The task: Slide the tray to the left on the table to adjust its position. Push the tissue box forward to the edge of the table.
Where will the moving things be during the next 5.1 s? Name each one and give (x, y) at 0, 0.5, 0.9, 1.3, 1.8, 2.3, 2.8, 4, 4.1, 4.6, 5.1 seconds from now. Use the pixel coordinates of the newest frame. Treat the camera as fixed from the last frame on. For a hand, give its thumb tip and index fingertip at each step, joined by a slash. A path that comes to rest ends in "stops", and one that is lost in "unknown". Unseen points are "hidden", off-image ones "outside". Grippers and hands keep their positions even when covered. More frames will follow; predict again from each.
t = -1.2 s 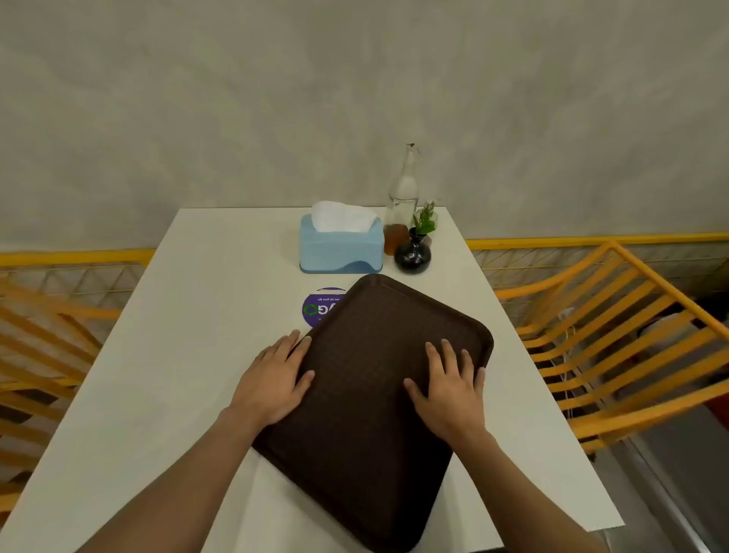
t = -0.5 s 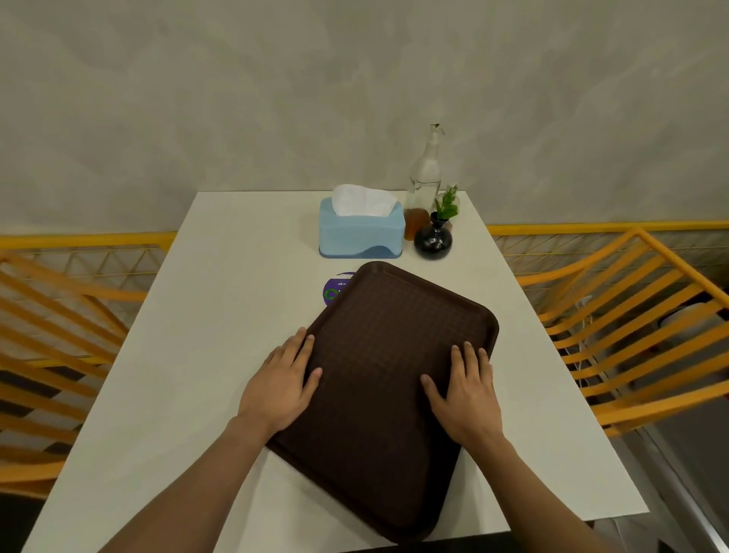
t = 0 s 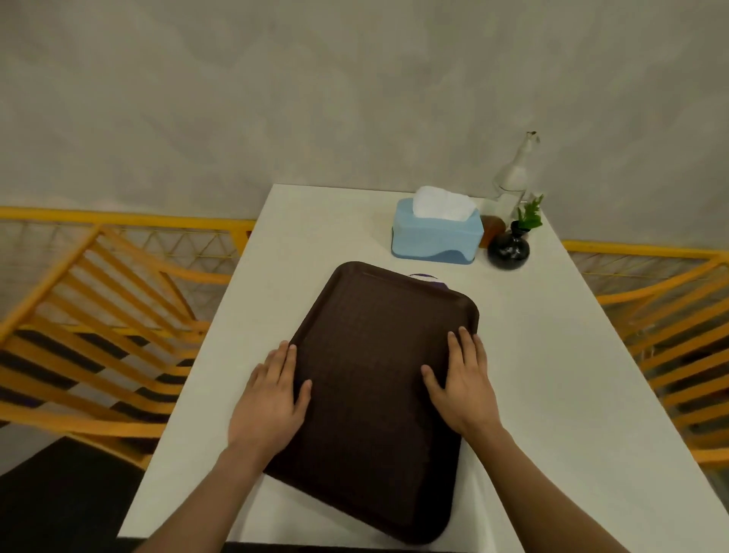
dark brown plastic tray: (374, 387) (304, 352) (303, 350) (310, 350) (309, 354) (307, 356) (304, 361) (303, 317) stops
light blue tissue box: (436, 229) (436, 229) (436, 229) (436, 229) (436, 229) (436, 229) (436, 229) (436, 228) (436, 229) (414, 214) (328, 199)
left hand: (308, 379)/(290, 345) (231, 378)/(203, 346) (214, 366)/(199, 334) (213, 370)/(206, 338) (210, 376)/(205, 344) (210, 378)/(204, 346) (227, 362)/(213, 329) (425, 244)/(402, 220) (425, 244)/(403, 221) (401, 229)/(382, 207) (309, 213)/(292, 189)
right hand: (426, 362)/(454, 333) (366, 356)/(388, 334) (373, 361)/(386, 332) (378, 363)/(394, 333) (377, 368)/(393, 338) (375, 368)/(392, 338) (371, 363)/(392, 336) (455, 249)/(475, 230) (455, 251)/(472, 232) (437, 234)/(453, 218) (347, 219)/(366, 199)

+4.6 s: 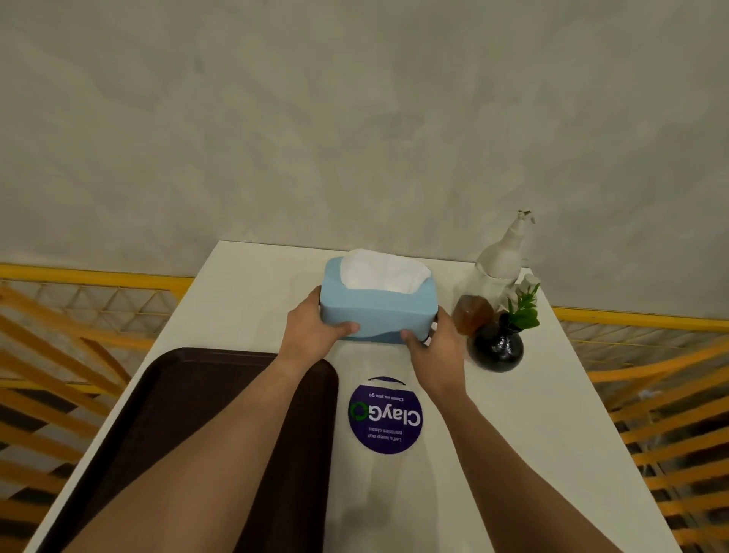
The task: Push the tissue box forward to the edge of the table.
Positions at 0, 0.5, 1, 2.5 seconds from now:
light blue tissue box: (378, 299) (264, 282) (230, 285) (253, 244)
left hand: (358, 324)/(336, 291) (232, 305)/(215, 270) (193, 305)/(182, 275) (218, 268)/(198, 245)
right hand: (405, 330)/(427, 307) (285, 312)/(313, 283) (244, 310)/(275, 284) (272, 269)/(291, 259)

